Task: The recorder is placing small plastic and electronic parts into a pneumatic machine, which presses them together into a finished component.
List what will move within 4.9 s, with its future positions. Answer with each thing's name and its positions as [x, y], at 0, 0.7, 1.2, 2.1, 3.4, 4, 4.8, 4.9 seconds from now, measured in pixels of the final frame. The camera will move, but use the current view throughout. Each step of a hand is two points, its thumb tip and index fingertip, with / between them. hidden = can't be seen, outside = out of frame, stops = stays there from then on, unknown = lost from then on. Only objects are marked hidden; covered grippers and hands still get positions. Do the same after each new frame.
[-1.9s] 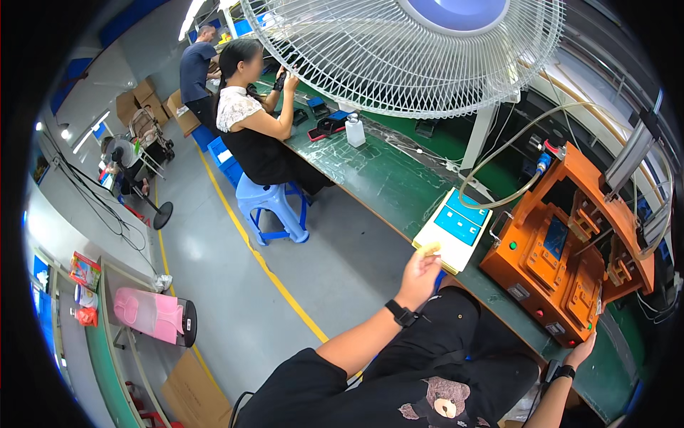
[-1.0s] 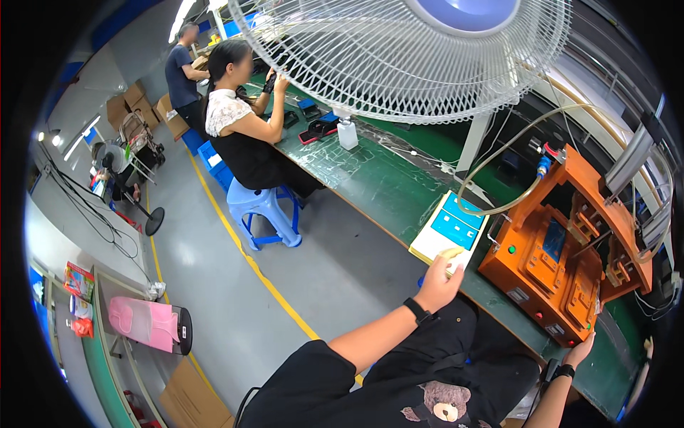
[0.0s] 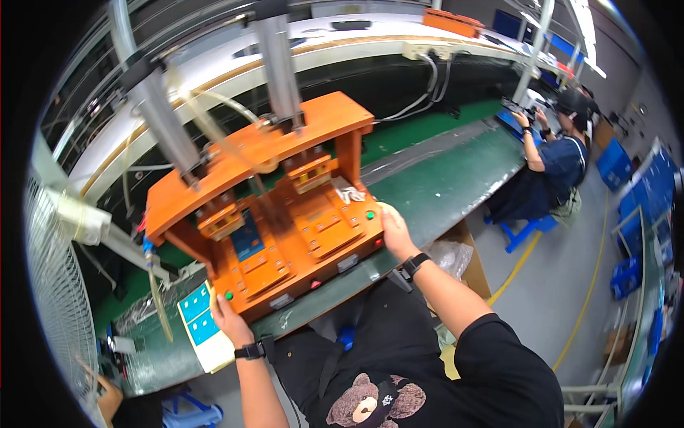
black plastic phone frame: hidden hidden hidden [333, 290] [255, 256] stops
blue adhesive film: [204, 327] [204, 327] [204, 327] [204, 327] [204, 327] [204, 327] [204, 321] [182, 330]
left hand: [217, 297]/[217, 290] [226, 302]/[217, 294] [216, 305]/[219, 296] [363, 375]/[345, 329] [250, 304]/[227, 262] [258, 330]/[231, 292] [201, 324]/[198, 322] [161, 330]/[161, 331]
right hand: [382, 210]/[373, 206] [334, 162]/[336, 163] [365, 144]/[365, 143] [345, 357]/[325, 340] [337, 333]/[326, 325] [304, 354]/[295, 347] [257, 368]/[238, 356] [256, 368]/[237, 354]

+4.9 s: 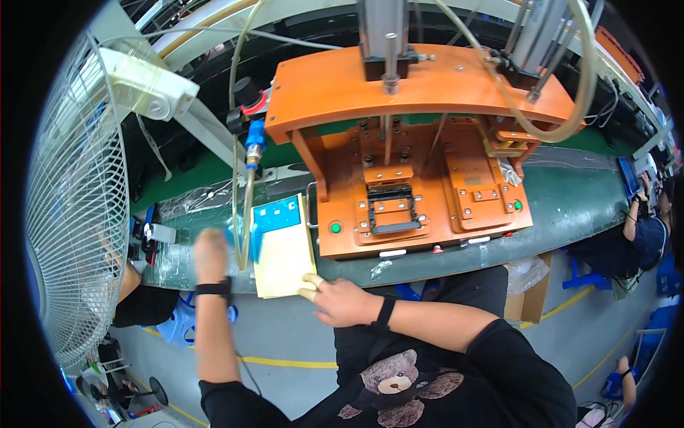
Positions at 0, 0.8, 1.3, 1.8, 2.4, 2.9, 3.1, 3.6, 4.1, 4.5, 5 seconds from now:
black plastic phone frame: [391, 205] [417, 193] [542, 167] hidden hidden hidden hidden hidden hidden hidden hidden
black plastic phone frame: hidden hidden hidden hidden hidden [573, 226] [562, 237] [422, 236] [392, 197] stops
blue adhesive film: [244, 242] [394, 269] [382, 221] [369, 195] [368, 187] [370, 175] [379, 174] [384, 179] hidden hidden hidden
left hand: [218, 236]/[217, 236] [360, 247]/[359, 239] [355, 181]/[354, 166] [348, 153]/[345, 133] [349, 160]/[350, 142] [353, 148]/[356, 131] [357, 173]/[357, 153] [416, 307]/[417, 264] [377, 232]/[388, 192] [371, 251]/[362, 201] [338, 267]/[322, 239]
right hand: [320, 313]/[305, 292] [460, 217]/[462, 201] [568, 193]/[563, 191] [510, 137]/[510, 136] [539, 157]/[540, 152] [574, 268]/[556, 245] [556, 301]/[536, 253] [446, 296]/[399, 271] [441, 292]/[423, 281] [435, 299]/[423, 285] [415, 304]/[402, 290]

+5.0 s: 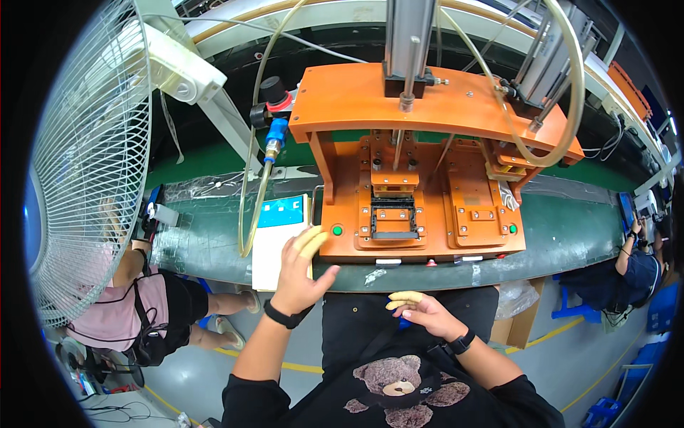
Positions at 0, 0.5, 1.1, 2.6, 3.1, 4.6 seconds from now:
black plastic phone frame: [393, 214] [393, 214] [393, 214] [396, 199] [569, 215] hidden
blue adhesive film: [281, 212] [274, 214] [305, 298] [408, 284] [377, 220] [404, 182]
pale yellow backing sheet: [276, 243] [277, 244] [330, 314] hidden hidden hidden
left hand: [334, 268]/[323, 238] [292, 275]/[289, 269] [350, 325]/[337, 307] [357, 286]/[360, 270] [340, 188]/[341, 180] [370, 189]/[370, 174]
right hand: [404, 313]/[393, 298] [394, 312]/[383, 297] [345, 307]/[337, 300] [406, 247]/[400, 226] [587, 251]/[582, 245] [569, 248]/[561, 244]

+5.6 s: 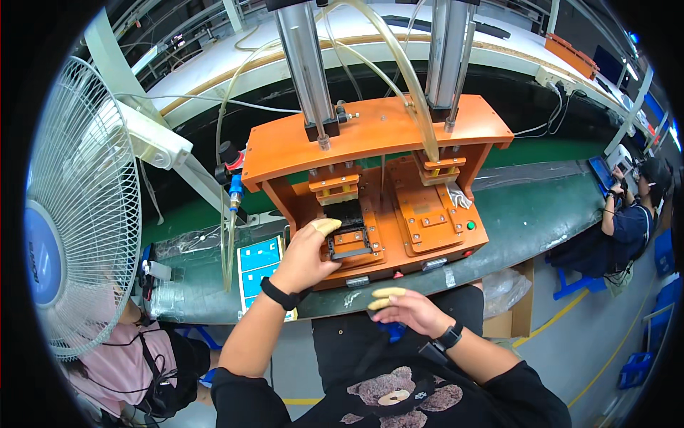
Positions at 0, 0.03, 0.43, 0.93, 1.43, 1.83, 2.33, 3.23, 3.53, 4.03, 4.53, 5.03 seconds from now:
black plastic phone frame: [346, 228] [347, 228] [346, 228] [351, 232] [351, 232] [351, 232] [351, 232] [517, 228] [500, 178] hidden hidden hidden
blue adhesive film: hidden hidden hidden hidden hidden hidden hidden [514, 226] [495, 172] hidden hidden hidden
blue adhesive film: [271, 308] [271, 308] [271, 308] [271, 308] [271, 308] [269, 305] [191, 298] [338, 249] [333, 240] [331, 213] [338, 216] [348, 209]
left hand: [338, 261]/[340, 225] [336, 261]/[340, 226] [341, 266]/[339, 224] [322, 293]/[308, 262] [298, 317]/[284, 305] [293, 316]/[287, 312] [170, 300]/[177, 302] [313, 222]/[313, 219] [312, 209]/[307, 197] [300, 207]/[297, 193] [317, 200]/[316, 182] [329, 241]/[323, 214]
right hand: [393, 297]/[376, 295] [394, 301]/[379, 298] [407, 316]/[399, 313] [388, 320]/[381, 316] [335, 328]/[328, 322] [302, 325]/[293, 310] [302, 330]/[293, 314] [556, 241]/[549, 235] [516, 200]/[510, 196] [479, 173]/[475, 176] [480, 182]/[475, 181] [477, 230]/[474, 219]

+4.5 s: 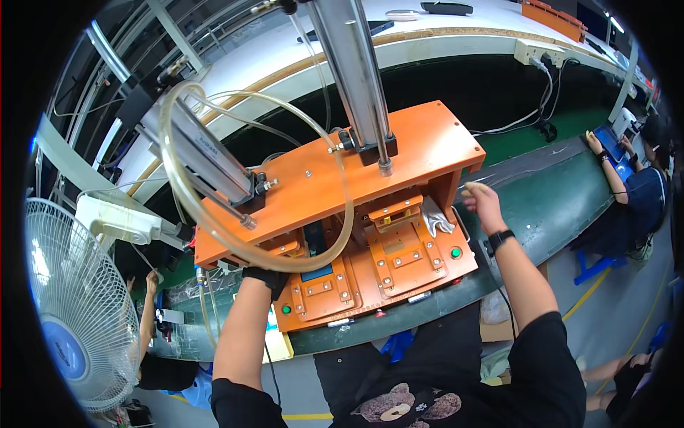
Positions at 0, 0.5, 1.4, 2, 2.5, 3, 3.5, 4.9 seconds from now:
left hand: [293, 242]/[290, 223] [303, 289]/[293, 264] [279, 309]/[279, 295] [275, 312]/[277, 298] [275, 313]/[276, 297] [275, 313]/[277, 299] [272, 314]/[272, 297] [272, 318]/[261, 303]
right hand: [470, 186]/[465, 185] [467, 249]/[464, 235] [472, 247]/[464, 231] [471, 249]/[463, 232] [471, 249]/[463, 232] [470, 250]/[462, 233] [469, 250]/[462, 234] [493, 164]/[506, 146]

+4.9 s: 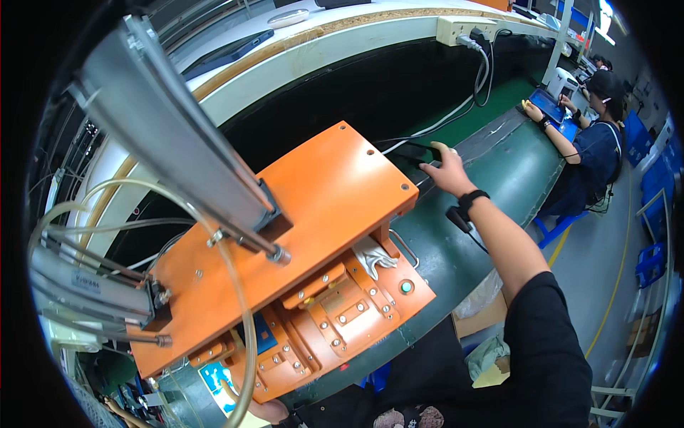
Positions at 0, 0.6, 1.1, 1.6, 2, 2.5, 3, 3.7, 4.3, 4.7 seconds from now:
black plastic phone frame: [411, 153] [488, 281] [342, 395] [302, 397] [257, 364] [259, 358] [260, 365] stops
blue adhesive film: [227, 400] [227, 400] [227, 400] [227, 400] [227, 400] [227, 400] [227, 400] [227, 400] [229, 392] outside
left hand: [240, 393]/[224, 379] [251, 387]/[237, 377] outside [334, 427]/[318, 416] [271, 383]/[251, 356] [275, 383]/[260, 350] [281, 401]/[252, 381] [249, 398]/[233, 388] [222, 389]/[221, 388] outside
right hand: [423, 166]/[433, 142] [499, 341]/[470, 294] outside/[354, 413] [374, 427]/[333, 407] [407, 389]/[379, 374] [388, 396]/[364, 383] [383, 397]/[362, 383] [338, 425]/[319, 415] [290, 425]/[272, 415] [284, 419]/[262, 410]

